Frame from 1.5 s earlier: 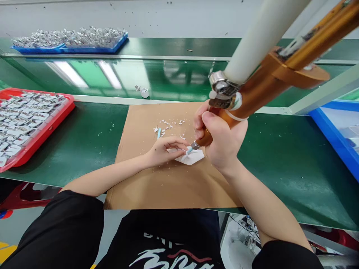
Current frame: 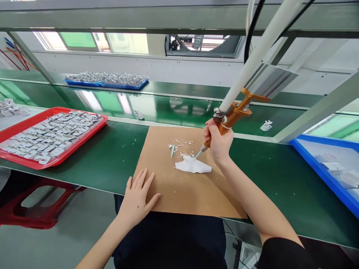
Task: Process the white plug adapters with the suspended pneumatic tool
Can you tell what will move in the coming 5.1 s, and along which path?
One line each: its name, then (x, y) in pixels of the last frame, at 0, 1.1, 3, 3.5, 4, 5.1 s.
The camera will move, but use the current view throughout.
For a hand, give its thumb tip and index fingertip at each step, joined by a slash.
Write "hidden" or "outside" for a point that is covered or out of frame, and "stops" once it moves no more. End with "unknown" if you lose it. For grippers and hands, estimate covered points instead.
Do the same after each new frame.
orange pneumatic dispensing tool: (231, 120) (234, 125) (231, 130) (241, 130) (234, 134) (222, 134)
white plug adapter: (266, 126) hidden hidden (194, 145) (193, 155) (195, 164)
left hand: (156, 191)/(154, 174) (164, 188)/(163, 168) unknown
right hand: (210, 120)/(208, 125) (216, 122)/(214, 130) (212, 133)/(211, 137) (215, 132)/(217, 138) (217, 134)/(218, 138) (215, 132)/(214, 134)

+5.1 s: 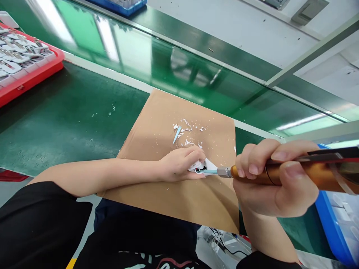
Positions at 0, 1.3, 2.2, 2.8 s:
white plug adapter: (197, 166) (204, 165) (210, 167) (211, 167)
right hand: (287, 155)/(279, 158) (281, 151)/(275, 156) (282, 151)/(278, 157) (283, 152)/(277, 166)

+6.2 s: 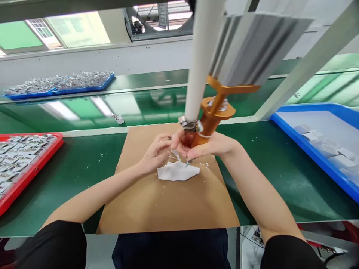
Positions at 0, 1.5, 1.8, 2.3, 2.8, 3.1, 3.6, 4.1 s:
orange pneumatic dispensing tool: (206, 126) (186, 137) (182, 138) (183, 138) (183, 138) (183, 138) (183, 138) (187, 137)
right hand: (188, 159)/(174, 150) (169, 139)/(174, 142) (168, 138)/(174, 141) (168, 137)/(178, 143) (167, 137)/(181, 143) (168, 138)/(179, 146) (169, 138)/(177, 145) (171, 138)/(183, 146)

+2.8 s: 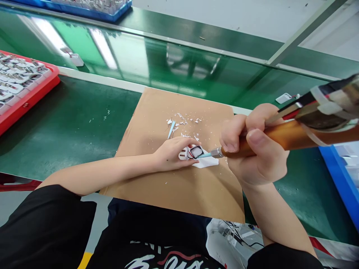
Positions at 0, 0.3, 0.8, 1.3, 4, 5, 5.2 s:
orange pneumatic dispensing tool: (285, 135) (284, 135) (285, 135) (286, 135) (287, 113) (299, 126) (295, 128)
white plug adapter: (196, 152) (195, 151) (195, 152) (196, 153) (233, 79) stops
white plug adapter: (283, 98) (283, 98) (283, 98) (283, 98) hidden (186, 151) (190, 148)
right hand: (250, 124)/(257, 137) (248, 126)/(253, 142) (248, 126)/(251, 140) (246, 126)/(256, 143) (243, 123)/(243, 130) (254, 119)/(253, 128) (251, 121)/(250, 132)

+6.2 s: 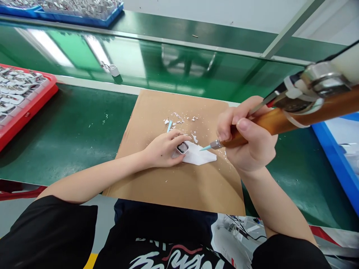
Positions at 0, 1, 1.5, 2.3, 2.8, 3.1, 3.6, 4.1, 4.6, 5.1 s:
orange pneumatic dispensing tool: (275, 121) (245, 141) (244, 141) (250, 136) (249, 136) (251, 135) (249, 135) (258, 129) (305, 102) (305, 102)
white plug adapter: (182, 148) (182, 154) (182, 155) (182, 153) (182, 152) (182, 152) (181, 151) (179, 150) (185, 78) (188, 85)
left hand: (185, 153)/(190, 141) (202, 162)/(187, 150) (201, 162)/(188, 150) (197, 158)/(192, 146) (198, 160)/(192, 146) (198, 160)/(192, 146) (197, 160)/(192, 146) (187, 149)/(190, 141) (185, 80)/(178, 79) unknown
right hand: (236, 116)/(240, 125) (221, 133)/(238, 143) (218, 129)/(240, 142) (233, 125)/(233, 134) (222, 123)/(239, 133) (222, 122)/(243, 134) (222, 121)/(238, 134) (229, 117)/(232, 126) (234, 113)/(233, 126) (232, 118)/(232, 132)

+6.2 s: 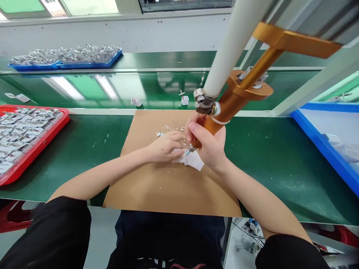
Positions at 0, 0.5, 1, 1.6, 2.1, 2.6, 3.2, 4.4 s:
orange pneumatic dispensing tool: (224, 108) (225, 112) (225, 111) (211, 125) (204, 128) stops
white plug adapter: (185, 100) hidden hidden (163, 151) (156, 153) (158, 154) (157, 154) (149, 155)
folded white tissue: (190, 159) (181, 147) stops
right hand: (189, 122)/(194, 133) (186, 127)/(193, 140) (188, 124)/(193, 135) (188, 125)/(193, 134) (186, 125)/(196, 135) (186, 126)/(195, 135) (187, 124)/(191, 132) (185, 123)/(199, 133)

